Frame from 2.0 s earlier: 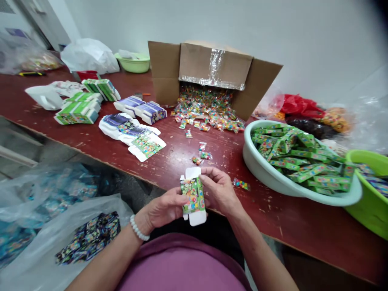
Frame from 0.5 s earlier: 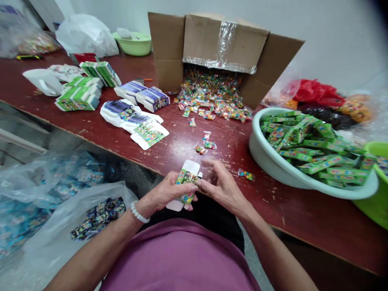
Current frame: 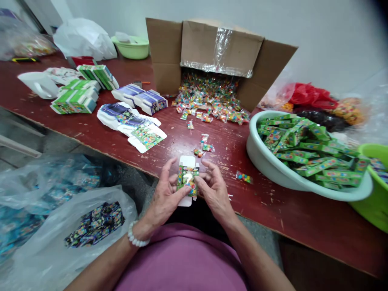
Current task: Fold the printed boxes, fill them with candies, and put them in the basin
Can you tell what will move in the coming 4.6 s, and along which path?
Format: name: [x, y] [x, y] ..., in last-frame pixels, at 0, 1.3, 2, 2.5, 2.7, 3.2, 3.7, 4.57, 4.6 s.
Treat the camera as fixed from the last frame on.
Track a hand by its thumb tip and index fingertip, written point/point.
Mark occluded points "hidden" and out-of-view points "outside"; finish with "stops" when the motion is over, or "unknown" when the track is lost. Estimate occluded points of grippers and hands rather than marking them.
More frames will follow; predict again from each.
green printed candy box: [188, 180] [186, 201] [186, 198] [182, 202] [185, 206] [155, 220] [172, 197] [176, 201] [177, 200]
small colorful candy packet: [198, 153] [198, 153] [198, 153] [198, 153] [199, 152] [191, 169] hidden hidden hidden
left hand: [194, 185]/[180, 160] [188, 187]/[182, 171] [184, 178]/[199, 185] [186, 181]/[191, 179] [189, 197]/[191, 195] [157, 225]/[161, 219] [176, 205]/[181, 194] [180, 184]/[186, 189] [179, 183]/[186, 189]
right hand: [196, 177]/[199, 163] [193, 184]/[194, 179] [191, 179]/[189, 181] [189, 181]/[188, 185] [200, 154]/[200, 153] [192, 167]/[194, 168] [183, 189]/[181, 185] [185, 187]/[184, 188] [184, 187]/[184, 188]

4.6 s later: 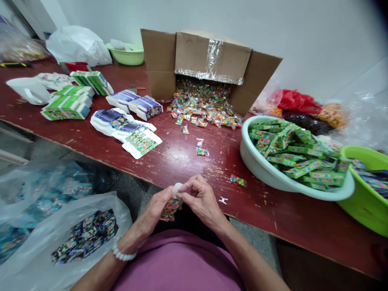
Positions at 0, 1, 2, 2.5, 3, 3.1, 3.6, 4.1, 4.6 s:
green printed candy box: [172, 207] [171, 210] [246, 153] [273, 145] [304, 135] stops
green printed candy box: [142, 142] [142, 142] [142, 142] [142, 142] [147, 149] [148, 150] [159, 162] [165, 189] [166, 206]
small greenish candy packet: [202, 152] [202, 152] [202, 152] [202, 152] [219, 164] [221, 164] [237, 166] stops
left hand: [174, 189]/[181, 195] [175, 185]/[186, 193] [171, 159]/[169, 152] [145, 148]/[135, 142] unknown
right hand: [179, 193]/[179, 194] [177, 196]/[173, 196] [239, 162]/[252, 138] unknown

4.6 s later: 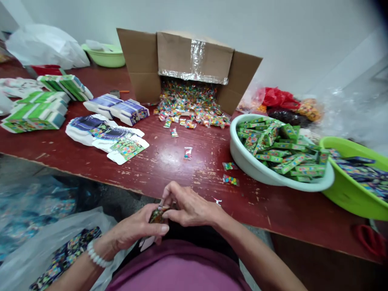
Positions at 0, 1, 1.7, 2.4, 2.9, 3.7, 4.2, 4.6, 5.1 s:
green printed candy box: [156, 220] [162, 197] [162, 210] [158, 215] [158, 210] [144, 235] [134, 221] [147, 208] [151, 213]
small colorful candy packet: [188, 153] [188, 153] [188, 153] [188, 153] [188, 153] [186, 157] [171, 166] [165, 180] hidden
left hand: [168, 230]/[170, 224] [167, 198]/[156, 181] [163, 197]/[164, 188] [159, 184]/[172, 183] [162, 184]/[174, 183] [150, 235]/[148, 229] [144, 220]/[148, 212] [157, 206]/[158, 195] [153, 189]/[162, 180]
right hand: [165, 216]/[162, 204] [171, 192]/[171, 178] [170, 191]/[167, 194] [163, 196]/[165, 200] [164, 191]/[168, 198] [182, 155]/[187, 152] [176, 159]/[181, 162] [171, 173]/[175, 176] [165, 191]/[164, 186]

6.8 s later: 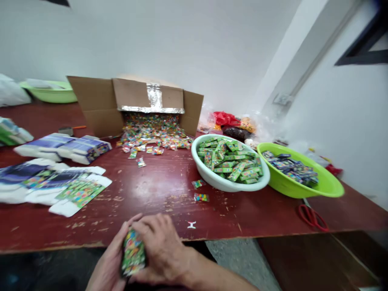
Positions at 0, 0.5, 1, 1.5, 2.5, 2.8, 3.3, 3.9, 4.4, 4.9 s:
green printed candy box: [133, 252] [199, 194] [245, 154] [245, 154] hidden hidden hidden hidden hidden hidden
green printed candy box: [81, 194] [81, 194] [99, 198] [125, 280] [131, 267] [131, 269] [117, 259] [119, 251] [119, 277] [119, 276]
left hand: [137, 226]/[143, 215] [87, 198]/[78, 195] [101, 200]/[91, 202] [140, 277]/[160, 270] [153, 282]/[151, 276] [155, 267]/[150, 281] [148, 264]/[144, 266] [132, 255]/[118, 227] [122, 245]/[123, 243] [127, 249]/[124, 251]

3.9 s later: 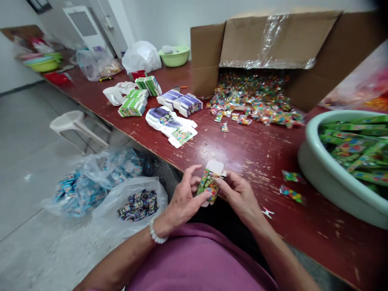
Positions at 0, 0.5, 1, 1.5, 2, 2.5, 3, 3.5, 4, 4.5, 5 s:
green printed candy box: [210, 184] [209, 201] [209, 201] [206, 198] [206, 195] [204, 186] [199, 182] [183, 214] [200, 180] [201, 178] [198, 188]
small colorful candy packet: [225, 127] [225, 127] [225, 127] [225, 127] [225, 127] [225, 127] [225, 127] [223, 132] [206, 170] hidden hidden
left hand: [213, 193]/[204, 167] [209, 182]/[206, 180] [211, 186]/[206, 186] [207, 175]/[216, 179] [207, 171]/[218, 175] [207, 168]/[217, 170] [201, 173]/[203, 170] [178, 224]/[186, 213] [205, 183]/[207, 177] [208, 179]/[208, 174] [203, 170]/[208, 169]
right hand: [216, 179]/[215, 174] [214, 181]/[214, 185] [214, 186]/[214, 181] [213, 184]/[213, 188] [215, 182]/[213, 187] [212, 176]/[210, 178] [212, 150]/[207, 148] [222, 134]/[217, 133] [210, 166]/[208, 162] [215, 164]/[211, 164] [205, 177]/[202, 175]

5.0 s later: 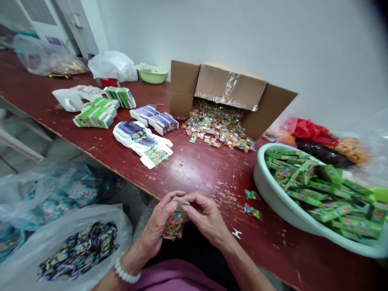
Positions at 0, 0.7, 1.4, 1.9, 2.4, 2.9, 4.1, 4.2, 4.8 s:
green printed candy box: [175, 221] [172, 223] [307, 146] [309, 157] stops
green printed candy box: [156, 154] [156, 154] [156, 154] [156, 154] [169, 163] [185, 171] [190, 216] [190, 218] [189, 228]
green printed candy box: hidden hidden hidden hidden [171, 167] [185, 173] [181, 173] stops
left hand: [180, 200]/[185, 196] [180, 197]/[189, 195] [162, 154]/[153, 146] [157, 156]/[151, 151] [168, 164]/[166, 171] [176, 171]/[178, 177] [199, 221]/[206, 230] [199, 220]/[205, 230] [200, 219]/[202, 234]
right hand: [182, 206]/[179, 204] [181, 212]/[179, 212] [307, 149]/[309, 144] [299, 167]/[298, 166] [208, 194]/[205, 192] [205, 180]/[206, 171] [196, 214]/[196, 206] [196, 217]/[195, 208] [200, 219]/[200, 220]

